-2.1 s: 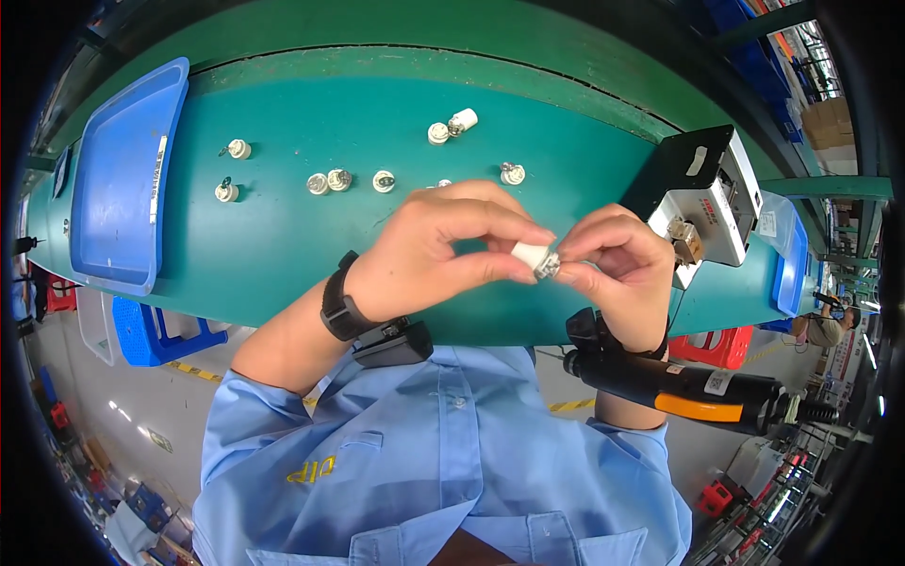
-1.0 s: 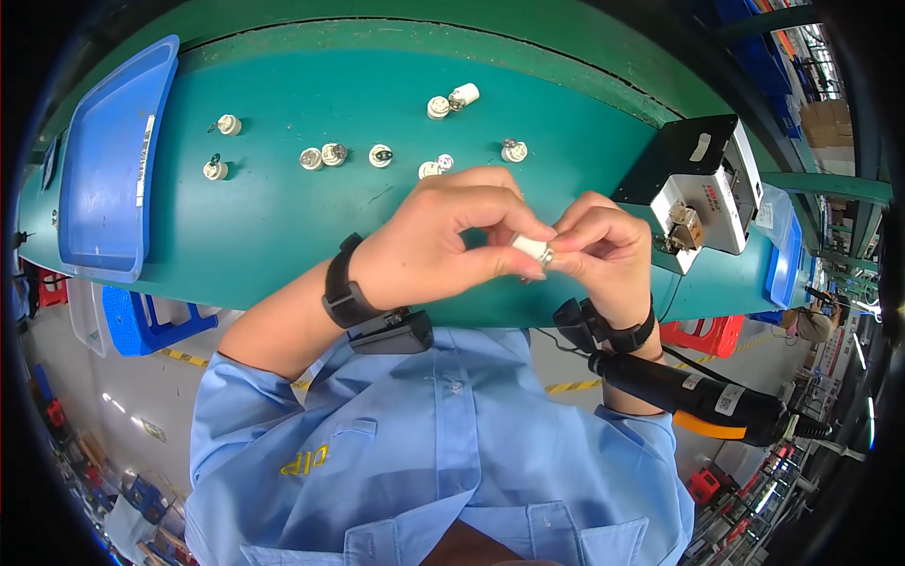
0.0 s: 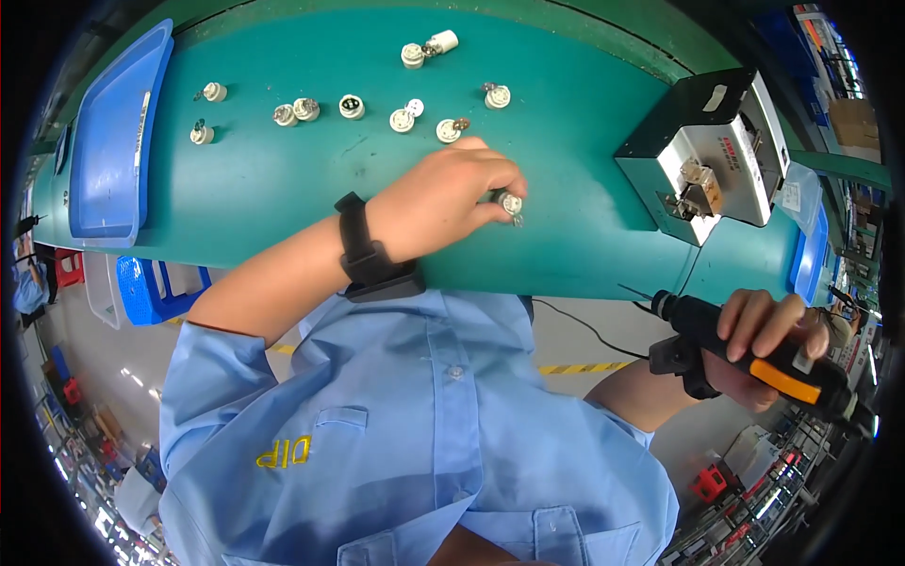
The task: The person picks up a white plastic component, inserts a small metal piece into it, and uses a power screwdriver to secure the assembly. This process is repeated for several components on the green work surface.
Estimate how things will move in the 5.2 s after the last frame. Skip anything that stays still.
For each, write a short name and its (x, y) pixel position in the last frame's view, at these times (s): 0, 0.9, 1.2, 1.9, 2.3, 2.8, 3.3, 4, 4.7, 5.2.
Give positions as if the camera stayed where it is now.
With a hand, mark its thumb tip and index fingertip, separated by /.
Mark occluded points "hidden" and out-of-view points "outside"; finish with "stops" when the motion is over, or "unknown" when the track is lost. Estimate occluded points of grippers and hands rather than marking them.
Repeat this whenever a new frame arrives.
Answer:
black and orange power screwdriver: (756, 354) (727, 269) (718, 231) (626, 177) (518, 150) (398, 128) (499, 127) (849, 280) (848, 224) (840, 237)
left hand: (504, 215)/(520, 195) (496, 221)/(522, 198) (496, 221)/(521, 198) (503, 222)/(526, 200) (509, 221)/(527, 201) (515, 221)/(527, 207) (516, 220)/(531, 205) (492, 234)/(535, 194) (511, 246)/(526, 194) (513, 243)/(531, 189)
right hand: (758, 426)/(819, 338) (784, 396)/(809, 312) (782, 386)/(803, 270) (754, 378)/(762, 261) (712, 350)/(716, 235) (595, 341)/(622, 222) (796, 366)/(772, 221) (863, 385)/(876, 311) (853, 334)/(855, 254) (829, 353)/(844, 268)

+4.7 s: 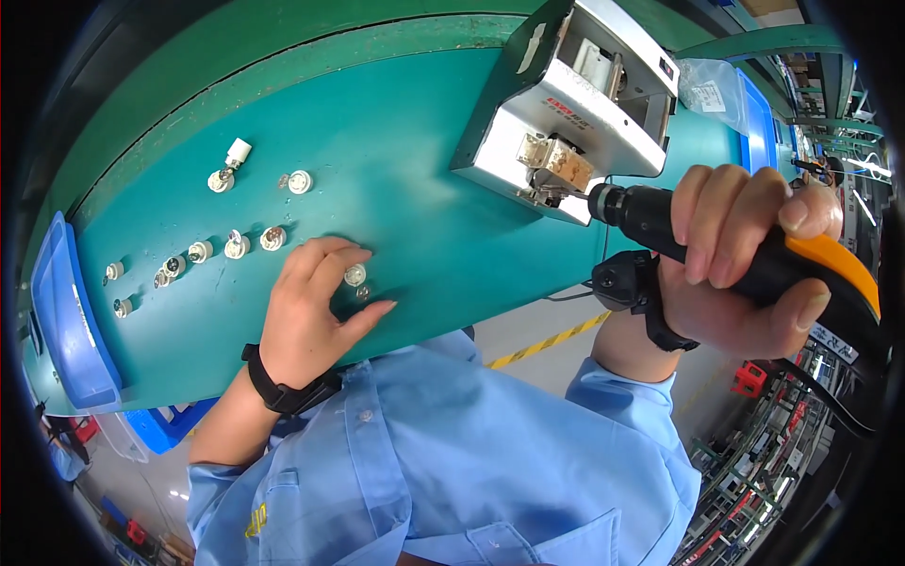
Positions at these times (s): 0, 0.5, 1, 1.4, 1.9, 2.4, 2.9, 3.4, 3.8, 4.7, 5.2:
black and orange power screwdriver: (742, 252) (734, 271) (713, 263) (716, 131) (420, 355) (328, 372) (293, 371) (293, 388) (319, 383) (665, 316) (708, 276)
white plastic component: (355, 275) (356, 273) (364, 276) (364, 273) (391, 259) (398, 257) (403, 259) (403, 264) (397, 260) outside hidden
left hand: (379, 307)/(365, 258) (379, 303)/(367, 252) (375, 297)/(369, 254) (371, 295)/(365, 253) (371, 284)/(371, 255) (370, 280)/(368, 258) (374, 282)/(372, 257) (372, 278)/(368, 274) (368, 282)/(363, 272) outside (391, 158)/(420, 133)
right hand: (810, 338)/(800, 217) (758, 390)/(772, 266) (785, 340)/(772, 234) (792, 93)/(731, 44) (588, 528)/(399, 355) (391, 518)/(290, 333) (317, 496)/(275, 347) (299, 477)/(275, 357) (341, 480)/(314, 346) (647, 368)/(634, 302) (726, 362)/(722, 274)

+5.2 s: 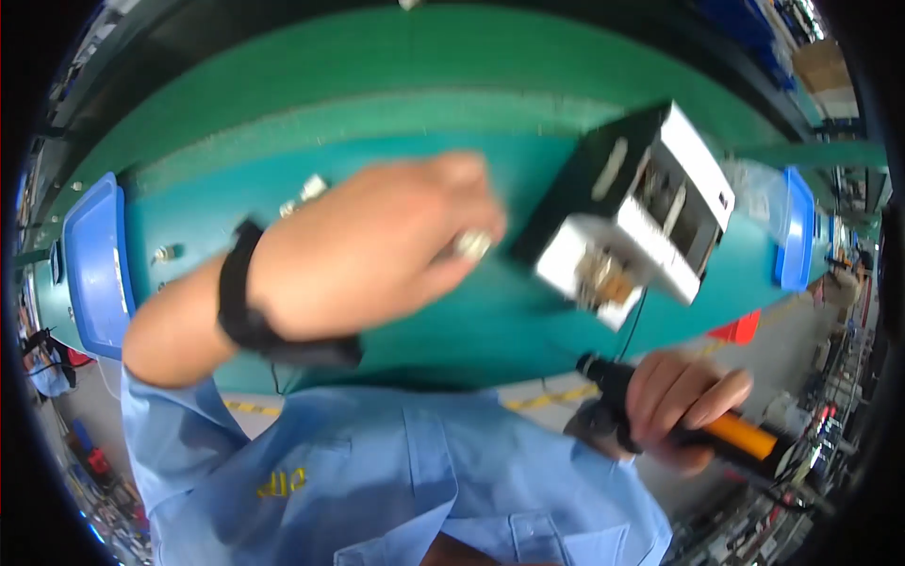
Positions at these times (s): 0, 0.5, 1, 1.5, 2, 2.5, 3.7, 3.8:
black and orange power screwdriver: (693, 413) (715, 415) (743, 312) (508, 464) (461, 461) (641, 491) (506, 462) (500, 463)
white plastic component: (472, 245) (417, 350) (417, 353) (424, 343) stops
left hand: (455, 254)/(485, 237) (418, 351)/(424, 335) (421, 351)/(429, 332) (436, 342)/(442, 323) (439, 342)/(441, 327) (436, 346)/(432, 334) (431, 343)/(438, 327) (432, 344)/(439, 327)
right hand: (686, 481)/(704, 416) (762, 485)/(790, 404) (822, 334)/(784, 269) (569, 555)/(527, 468) (493, 537)/(472, 445) outside/(706, 538) (589, 554)/(533, 463) (573, 553)/(521, 458)

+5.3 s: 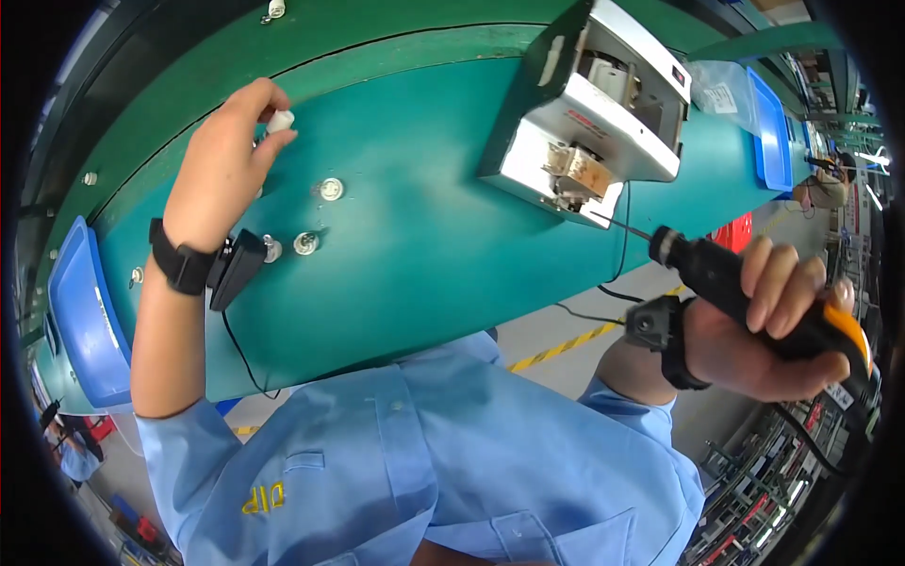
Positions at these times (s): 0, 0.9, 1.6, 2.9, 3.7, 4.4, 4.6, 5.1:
black and orange power screwdriver: (764, 304) (659, 262) (448, 363) (740, 152) (497, 357) (731, 298) (750, 318) (761, 266)
white plastic component: (280, 122) (431, 268) (445, 266) (426, 275) (457, 262) (336, 10) (299, 1) (299, 1)
white plastic component: (89, 178) (89, 178) (89, 178) (89, 178) (89, 178) (89, 178) (120, 188) (247, 227)
left hand: (292, 146)/(288, 120) (424, 286)/(426, 262) (433, 283)/(434, 260) (426, 286)/(429, 266) (443, 285)/(440, 263) (307, 25)/(293, 7) (225, 50)/(211, 36) (418, 264)/(417, 254)
right hand: (830, 389)/(836, 291) (806, 291)/(736, 193) (494, 478)/(441, 333) (826, 149)/(751, 84) (551, 457)/(499, 302) (804, 379)/(807, 277) (812, 381)/(812, 290) (833, 338)/(815, 204)

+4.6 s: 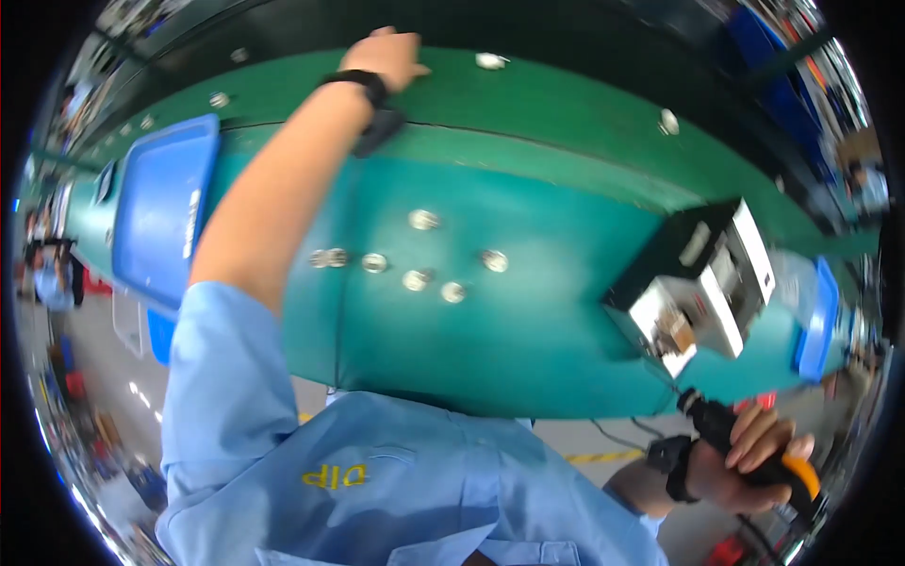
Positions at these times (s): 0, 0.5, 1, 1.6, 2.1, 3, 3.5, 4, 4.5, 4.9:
black and orange power screwdriver: (749, 450) (767, 415) (779, 346) (631, 415) (604, 413) (656, 434) (765, 417) (774, 357) (651, 427) (617, 427)
white plastic component: (386, 124) (466, 241) (537, 351) (523, 346) (520, 346) (538, 361) (533, 358) (540, 359) stops
left hand: (424, 68)/(416, 47) (527, 343)/(529, 334) (522, 346)/(530, 333) (526, 355)/(534, 335) (530, 356)/(539, 342) (536, 371)/(544, 356) (525, 366)/(530, 350) (525, 359)/(537, 346) (532, 362)/(544, 347) (533, 364)/(547, 350)
right hand: (779, 498)/(796, 438) (801, 467)/(814, 381) (831, 356)/(800, 307) (665, 498)/(656, 392) (619, 480)/(615, 392) (648, 515)/(664, 436) (809, 455)/(822, 392) (821, 373)/(798, 328) (695, 498)/(685, 407) (626, 489)/(630, 401)

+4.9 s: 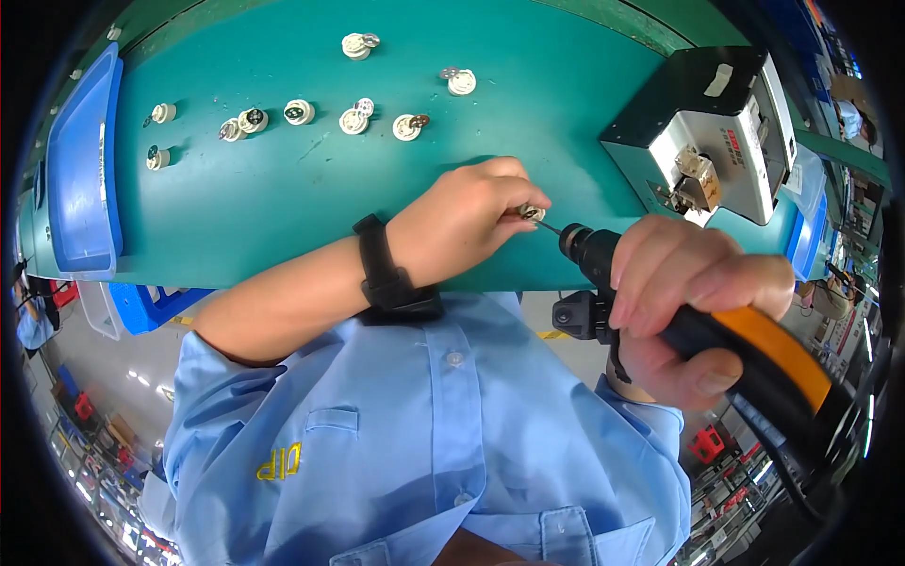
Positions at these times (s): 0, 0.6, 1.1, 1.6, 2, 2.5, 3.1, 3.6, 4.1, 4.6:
black and orange power screwdriver: (707, 323) (793, 359) (826, 343) (827, 295) (832, 252) (830, 243) (748, 301) (721, 272) (818, 347) (819, 287)
white plastic component: (533, 212) outside outside stops
white plastic component: outside outside outside (531, 196) stops
left hand: (526, 226)/(542, 207) (536, 7)/outside outside (507, 210)/(535, 190) (520, 209)/(528, 183) (523, 204)/(532, 193) (521, 210)/(532, 191) (526, 210)/(533, 189) (514, 210)/(518, 190) (515, 213)/(518, 189)
right hand: (723, 423)/(722, 279) (816, 462)/(851, 377) (846, 433)/(873, 349) (858, 348)/(853, 262) (879, 288)/(855, 233) (880, 259)/(859, 208) (801, 408)/(797, 263) (769, 362)/(721, 218) (837, 455)/(869, 367) (862, 319)/(855, 255)

